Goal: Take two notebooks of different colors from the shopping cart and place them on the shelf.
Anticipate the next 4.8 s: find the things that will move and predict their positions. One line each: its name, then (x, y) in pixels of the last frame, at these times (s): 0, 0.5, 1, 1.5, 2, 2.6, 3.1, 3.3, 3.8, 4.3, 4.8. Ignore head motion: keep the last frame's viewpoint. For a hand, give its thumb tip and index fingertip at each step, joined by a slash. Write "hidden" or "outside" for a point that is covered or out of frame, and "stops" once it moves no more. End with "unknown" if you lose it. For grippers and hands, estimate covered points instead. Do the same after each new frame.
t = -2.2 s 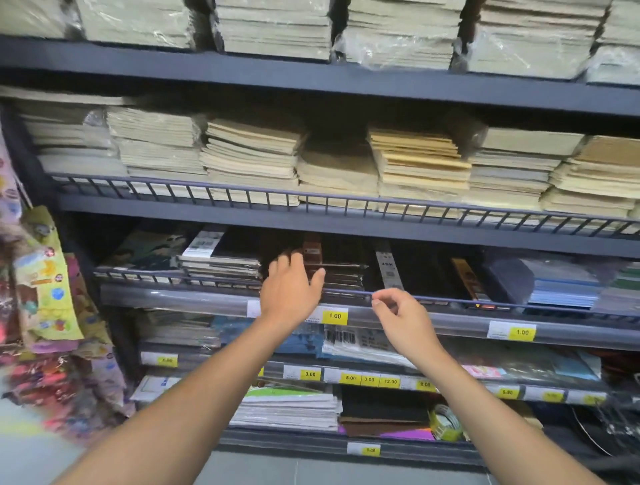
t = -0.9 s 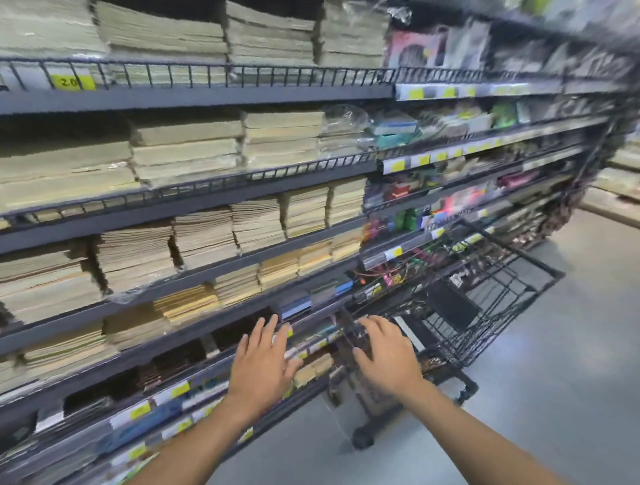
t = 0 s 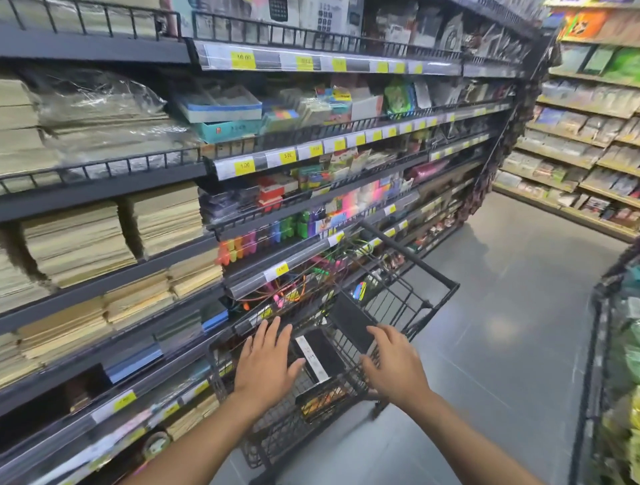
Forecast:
large black notebook with white band: (319, 356) (319, 356) (319, 356) (319, 356) (320, 352) (285, 357) (274, 366) (276, 369) (275, 376) (276, 355) (264, 327)
small dark notebook with orange-brown band: (324, 398) (324, 398) (324, 398) (324, 398) (324, 398) (324, 398) (322, 396) (319, 389) (318, 386) (319, 362) (307, 303)
left hand: (305, 352)/(287, 318) (302, 308)/(287, 288) (303, 325)/(287, 312) (310, 356)/(298, 360) (316, 356)/(303, 360) (282, 360)/(273, 360) (271, 373)/(265, 375) (271, 376)/(265, 378) (269, 384)/(263, 386) (269, 364)/(262, 364) (256, 343)/(247, 340)
right hand: (363, 352)/(369, 325) (344, 300)/(348, 287) (339, 311)/(337, 308) (344, 352)/(339, 342) (345, 352)/(340, 349) (332, 377)/(319, 363) (330, 384)/(321, 378) (329, 385)/(324, 380) (327, 373)/(321, 376) (332, 342)/(323, 341) (322, 303)/(321, 296)

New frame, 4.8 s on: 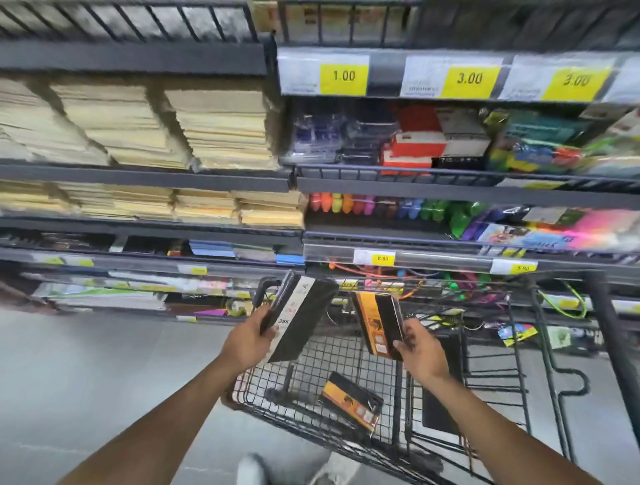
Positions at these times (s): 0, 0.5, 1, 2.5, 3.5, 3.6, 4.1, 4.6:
large black notebook with white band: (297, 317) (185, 320) outside outside (73, 274) (90, 283) (108, 275) (128, 238)
small dark notebook with orange-brown band: (380, 324) (321, 291) (65, 320) (2, 224) (172, 255) (176, 260) (178, 264) (178, 266)
left hand: (276, 327)/(275, 315) (156, 338)/(162, 313) outside outside (52, 281)/(63, 264) (71, 284)/(78, 272) (87, 267)/(95, 269) (106, 232)/(111, 236)
right hand: (396, 343)/(399, 335) (331, 316)/(334, 303) (87, 353)/(90, 334) (1, 252)/(16, 233) (169, 272)/(168, 263) (174, 276)/(173, 267) (181, 281)/(180, 271) (182, 282)/(182, 271)

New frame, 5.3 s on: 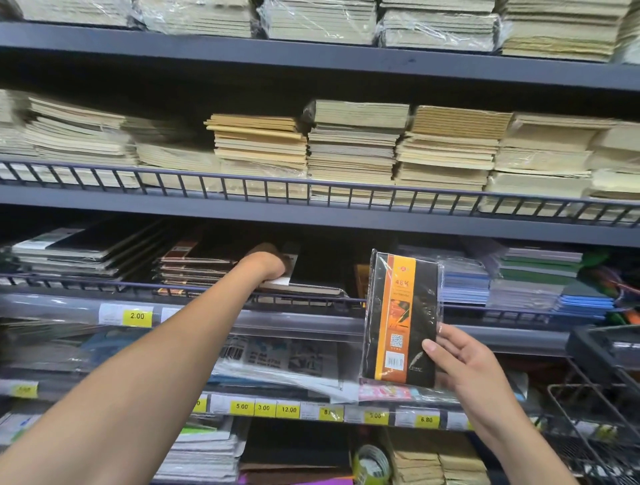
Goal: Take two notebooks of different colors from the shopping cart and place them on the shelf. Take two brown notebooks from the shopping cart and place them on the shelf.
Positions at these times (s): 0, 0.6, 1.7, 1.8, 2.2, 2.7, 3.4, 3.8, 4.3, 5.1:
small dark notebook with orange-brown band: (403, 319) (385, 279) (376, 276) (377, 277) (380, 282) (380, 282) (380, 282) hidden hidden hidden
left hand: (286, 262)/(276, 264) (366, 302)/(354, 277) (365, 279)/(359, 273) (365, 280)/(359, 276) (365, 287)/(356, 290) (371, 290)/(358, 264) outside outside outside outside
right hand: (427, 344)/(420, 326) (406, 283)/(412, 272) (381, 283)/(386, 276) (383, 283)/(388, 282) (385, 287)/(387, 292) (396, 299)/(404, 272) outside outside outside outside

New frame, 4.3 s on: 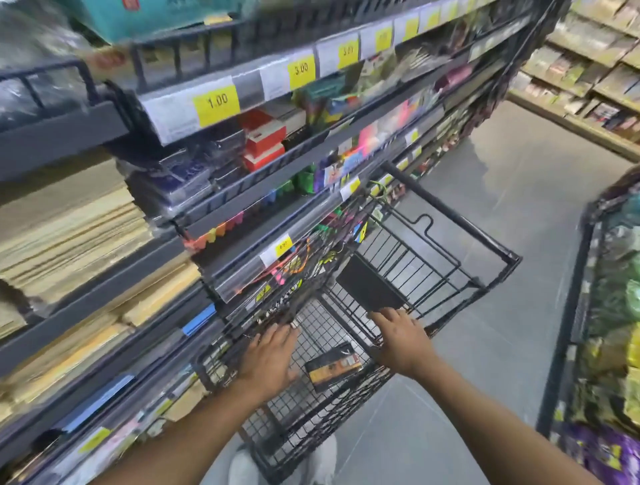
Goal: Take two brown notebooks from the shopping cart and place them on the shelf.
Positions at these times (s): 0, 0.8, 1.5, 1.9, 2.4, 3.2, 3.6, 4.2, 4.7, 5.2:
small dark notebook with orange-brown band: (333, 366) (337, 360) (284, 363) (276, 364) (284, 352) (308, 282) (250, 310) outside hidden outside
small dark notebook with orange-brown band: hidden hidden (330, 358) (326, 364) (334, 346) (369, 259) (338, 266) outside hidden outside
left hand: (302, 370)/(297, 324) (334, 380)/(322, 345) (295, 384)/(265, 354) (287, 385)/(258, 363) (295, 376)/(265, 352) (330, 313)/(284, 282) (272, 350)/(211, 309) outside unknown
right hand: (369, 350)/(370, 315) (357, 322)/(351, 310) (346, 348)/(331, 333) (344, 367)/(321, 344) (348, 361)/(335, 329) (360, 289)/(375, 259) (328, 306)/(345, 261) outside outside outside

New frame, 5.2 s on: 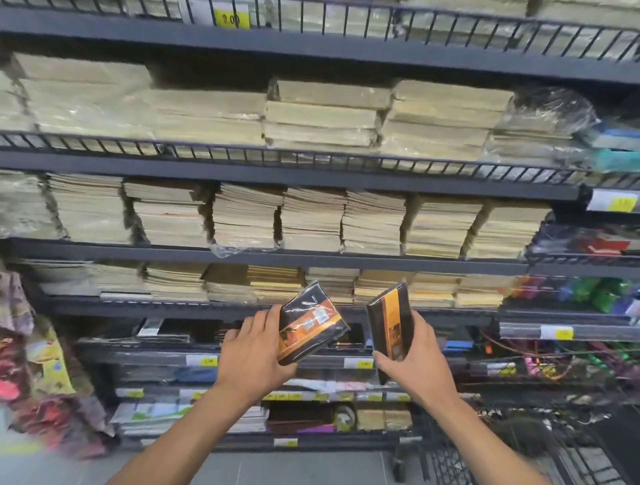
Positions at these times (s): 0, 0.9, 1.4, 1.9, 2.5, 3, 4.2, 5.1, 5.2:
small dark notebook with orange-brown band: (307, 324) (305, 363) (301, 366) (301, 369) (320, 372) (333, 358) (343, 332) stops
small dark notebook with orange-brown band: (391, 324) (351, 366) (340, 344) (339, 334) hidden hidden hidden hidden hidden
left hand: (302, 362)/(276, 303) (300, 391)/(288, 350) (298, 389)/(287, 348) (297, 388)/(287, 348) (314, 392)/(302, 351) (308, 373)/(309, 371) (337, 338)/(330, 323) (335, 341)/(331, 327) (332, 340)/(329, 327)
right hand: (371, 353)/(404, 309) (345, 375)/(359, 359) (328, 332)/(348, 333) (332, 324)/(346, 323) (342, 365)/(336, 367) (355, 365)/(349, 361) (355, 337)/(353, 336) (364, 344)/(364, 336) (360, 343)/(361, 338)

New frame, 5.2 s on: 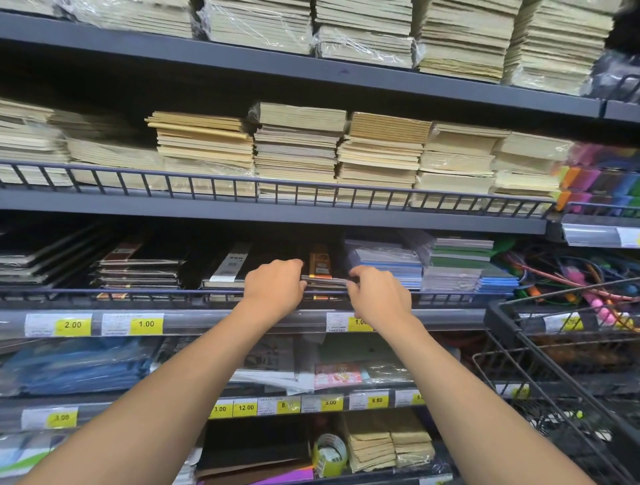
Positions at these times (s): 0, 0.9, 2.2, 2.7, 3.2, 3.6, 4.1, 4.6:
left hand: (305, 274)/(299, 259) (298, 281)/(296, 265) (309, 283)/(302, 274) (306, 285)/(302, 279) (252, 265)/(256, 251) (214, 278)/(217, 269) (216, 278)/(221, 278) (216, 280)/(223, 279)
right hand: (351, 277)/(352, 274) (352, 286)/(348, 270) (346, 283)/(344, 267) (346, 284)/(348, 268) (345, 278)/(345, 269) (276, 280)/(269, 276) (268, 281)/(276, 282) (270, 288)/(278, 283)

